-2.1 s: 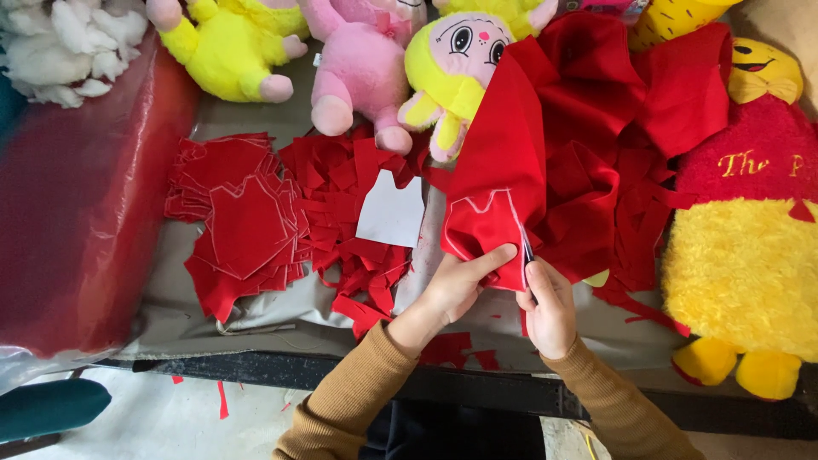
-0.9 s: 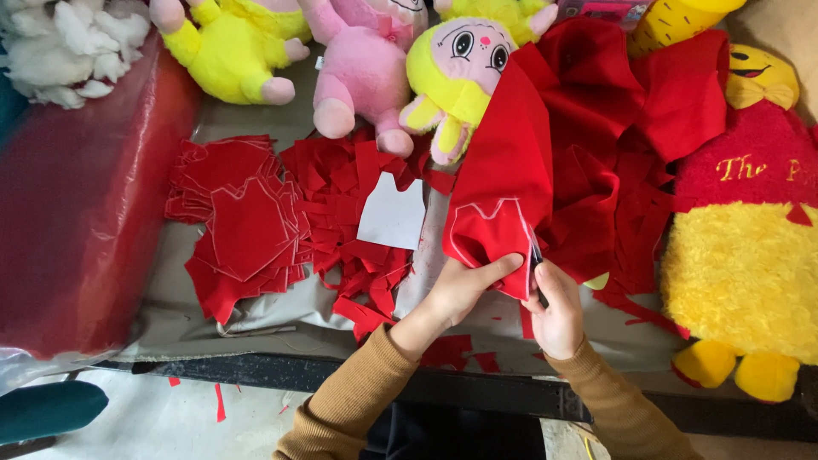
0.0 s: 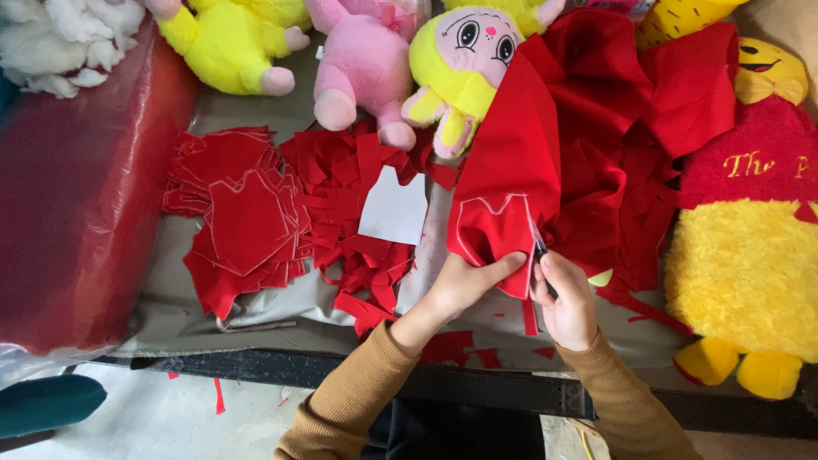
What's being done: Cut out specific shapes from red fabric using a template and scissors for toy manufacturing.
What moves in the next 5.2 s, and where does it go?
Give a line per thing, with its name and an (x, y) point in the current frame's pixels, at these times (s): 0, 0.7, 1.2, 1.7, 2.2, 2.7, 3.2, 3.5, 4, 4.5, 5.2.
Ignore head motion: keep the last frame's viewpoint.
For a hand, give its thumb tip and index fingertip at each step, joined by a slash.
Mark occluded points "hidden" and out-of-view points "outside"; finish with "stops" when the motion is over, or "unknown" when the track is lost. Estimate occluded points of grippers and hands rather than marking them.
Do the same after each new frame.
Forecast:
small black-handled scissors: (541, 248) (540, 249) (538, 247) (541, 247) (542, 243) (543, 242) (544, 240) (548, 239) (530, 237) (528, 234) (495, 215)
chalk-outlined red fabric piece: (496, 238) (497, 239) (497, 239) (501, 243) (503, 246) (505, 247) (508, 250) (511, 251) (489, 234) (471, 231) (440, 223)
left hand: (524, 259)/(516, 240) (525, 264)/(516, 240) (525, 265)/(518, 241) (532, 269)/(526, 247) (531, 273)/(524, 250) (533, 276)/(526, 252) (532, 281)/(524, 252) (533, 286)/(525, 255) (494, 248)/(503, 259) (495, 224)/(481, 215) (458, 224)/(451, 219)
right hand: (542, 258)/(535, 285) (543, 256)/(536, 280) (541, 255)/(539, 283) (542, 252)/(541, 280) (543, 251)/(547, 283) (546, 248)/(551, 281) (545, 245)/(551, 277) (548, 245)/(551, 275) (532, 254)/(518, 271) (542, 242)/(542, 257) (507, 224)/(496, 224)

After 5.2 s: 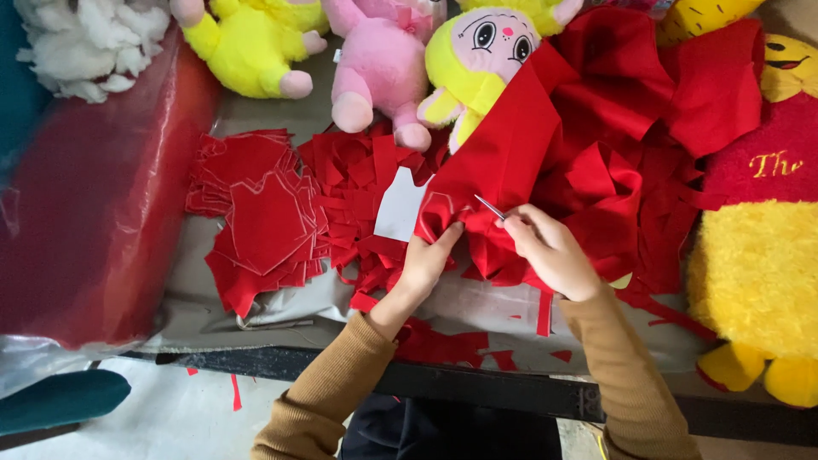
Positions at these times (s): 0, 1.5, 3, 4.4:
small black-handled scissors: (498, 213) (487, 222) stops
chalk-outlined red fabric piece: (445, 221) (448, 232) (448, 233) (452, 240)
right hand: (511, 223)/(500, 223) (489, 212)/(502, 243) stops

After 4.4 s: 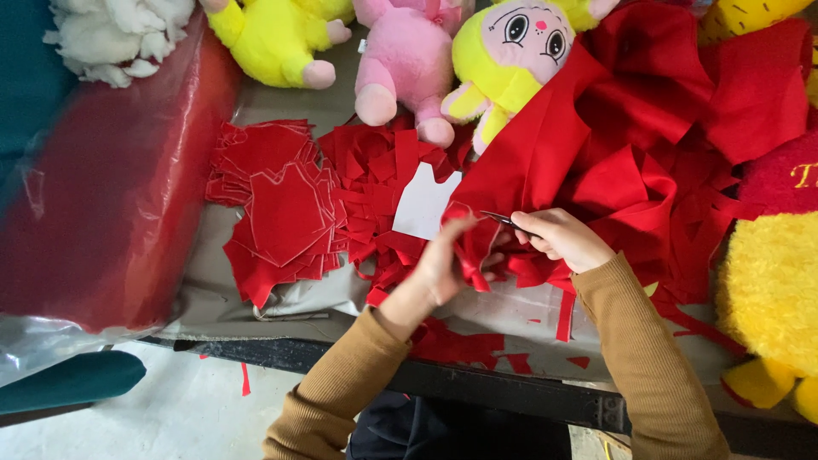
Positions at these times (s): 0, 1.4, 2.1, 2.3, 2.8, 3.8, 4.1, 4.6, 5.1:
left hand: (475, 213)/(491, 226) (497, 245)/(481, 220) (500, 245)/(489, 210) (493, 243)/(484, 208) (489, 239)/(475, 197) (486, 237)/(468, 187) (487, 236)/(467, 185) (490, 242)/(467, 186) (481, 214)/(477, 202)
right hand: (512, 214)/(521, 243) (524, 215)/(533, 235) (521, 213)/(535, 231) (518, 213)/(532, 230) (521, 200)/(534, 230) (508, 207)/(511, 238) stops

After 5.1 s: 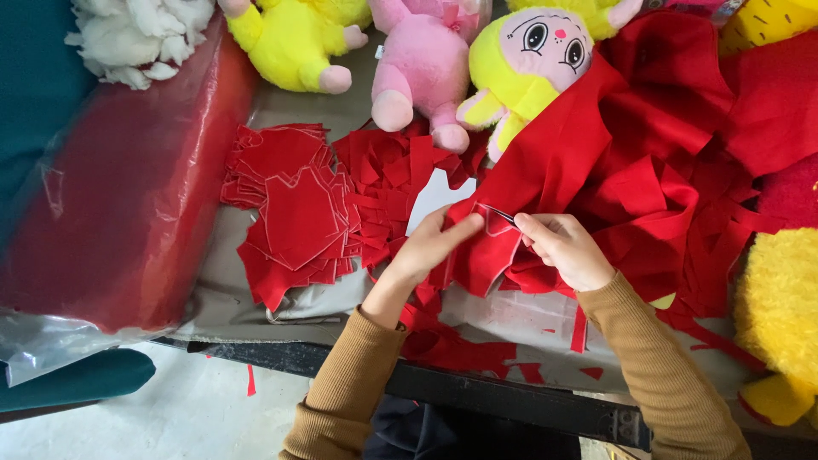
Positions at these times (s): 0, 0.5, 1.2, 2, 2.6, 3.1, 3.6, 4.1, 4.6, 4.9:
small black-handled scissors: (509, 218) (504, 220) (503, 223) (497, 220) (496, 221) (495, 219) (495, 219) (498, 221) (487, 224) (488, 223)
chalk-outlined red fabric piece: (481, 250) (487, 258) (488, 264) (486, 265) (484, 268) (487, 261) (485, 261) (481, 262) (492, 270) (494, 273)
left hand: (494, 219)/(489, 206) (495, 231)/(491, 231) (500, 238)/(496, 236) (497, 245)/(488, 204) (496, 247)/(488, 206) (490, 238)/(478, 201) (491, 237)/(484, 191) (493, 240)/(486, 196) (502, 256)/(495, 209) (505, 259)/(492, 213)
right hand: (516, 214)/(526, 246) (504, 216)/(523, 244) (505, 222)/(535, 244) (497, 217)/(513, 242) (498, 219)/(514, 244) (502, 217)/(512, 238) (499, 218)/(503, 238) (499, 217)/(505, 243) (486, 219)/(495, 246) (495, 217)/(507, 241)

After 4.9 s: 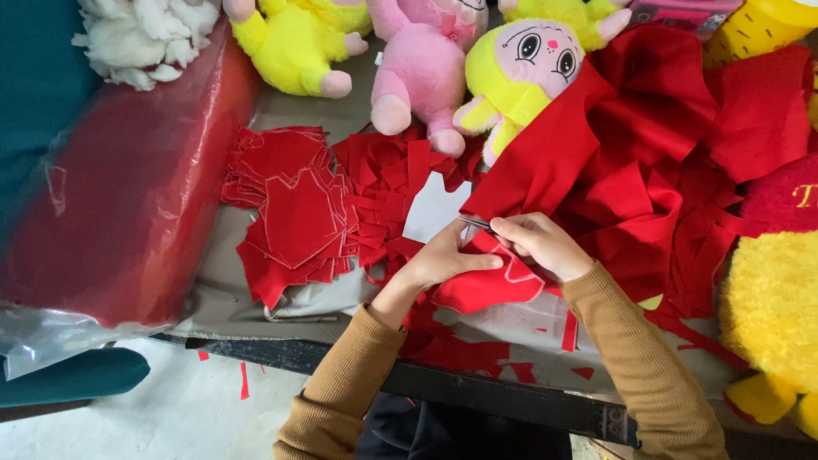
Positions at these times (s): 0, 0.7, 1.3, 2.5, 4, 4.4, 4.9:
small black-handled scissors: (486, 226) (564, 234) (583, 232) (564, 234) stops
chalk-outlined red fabric piece: (491, 275) (517, 275) (529, 255) (519, 257) stops
left hand: (502, 261)/(489, 216) (516, 237)/(523, 232) (506, 227)/(512, 229) (528, 241)/(525, 241) (534, 236)/(525, 242) (513, 241)/(512, 244) (512, 245)/(511, 242)
right hand: (492, 220)/(504, 244) (523, 256)/(544, 245) (550, 237)/(568, 245) (543, 240)/(553, 245) stops

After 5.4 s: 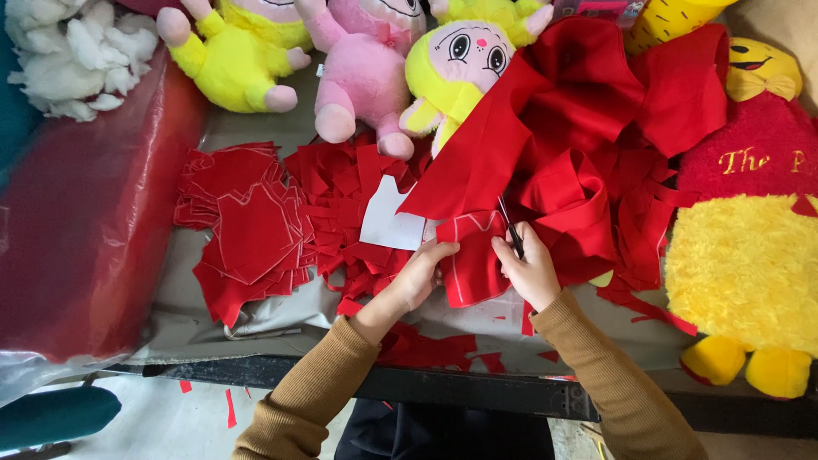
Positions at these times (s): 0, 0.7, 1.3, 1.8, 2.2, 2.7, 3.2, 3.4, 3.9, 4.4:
small black-handled scissors: (513, 231) (512, 232) (538, 235) (528, 255) (525, 237) (466, 278) (470, 276) (473, 272) (468, 277) (470, 279)
chalk-outlined red fabric piece: (473, 258) (472, 259) (474, 242) (462, 289) (452, 221) (423, 209) (437, 215) (439, 221) (436, 227) (432, 219)
left hand: (467, 242)/(470, 240) (473, 239)/(474, 240) (459, 237)/(457, 222) (471, 285)/(475, 259) (429, 226)/(437, 221) (414, 225)/(420, 211) (438, 239)/(442, 222) (440, 241)/(444, 226) (452, 242)/(449, 234) (451, 241)/(445, 247)
right hand: (496, 241)/(505, 244) (495, 240)/(504, 244) (516, 238)/(529, 243) (502, 260)/(511, 263) (529, 237)/(512, 242) (462, 286)/(454, 282) (466, 279)/(455, 280) (470, 274)/(460, 274) (463, 281)/(456, 282) (467, 280)/(456, 282)

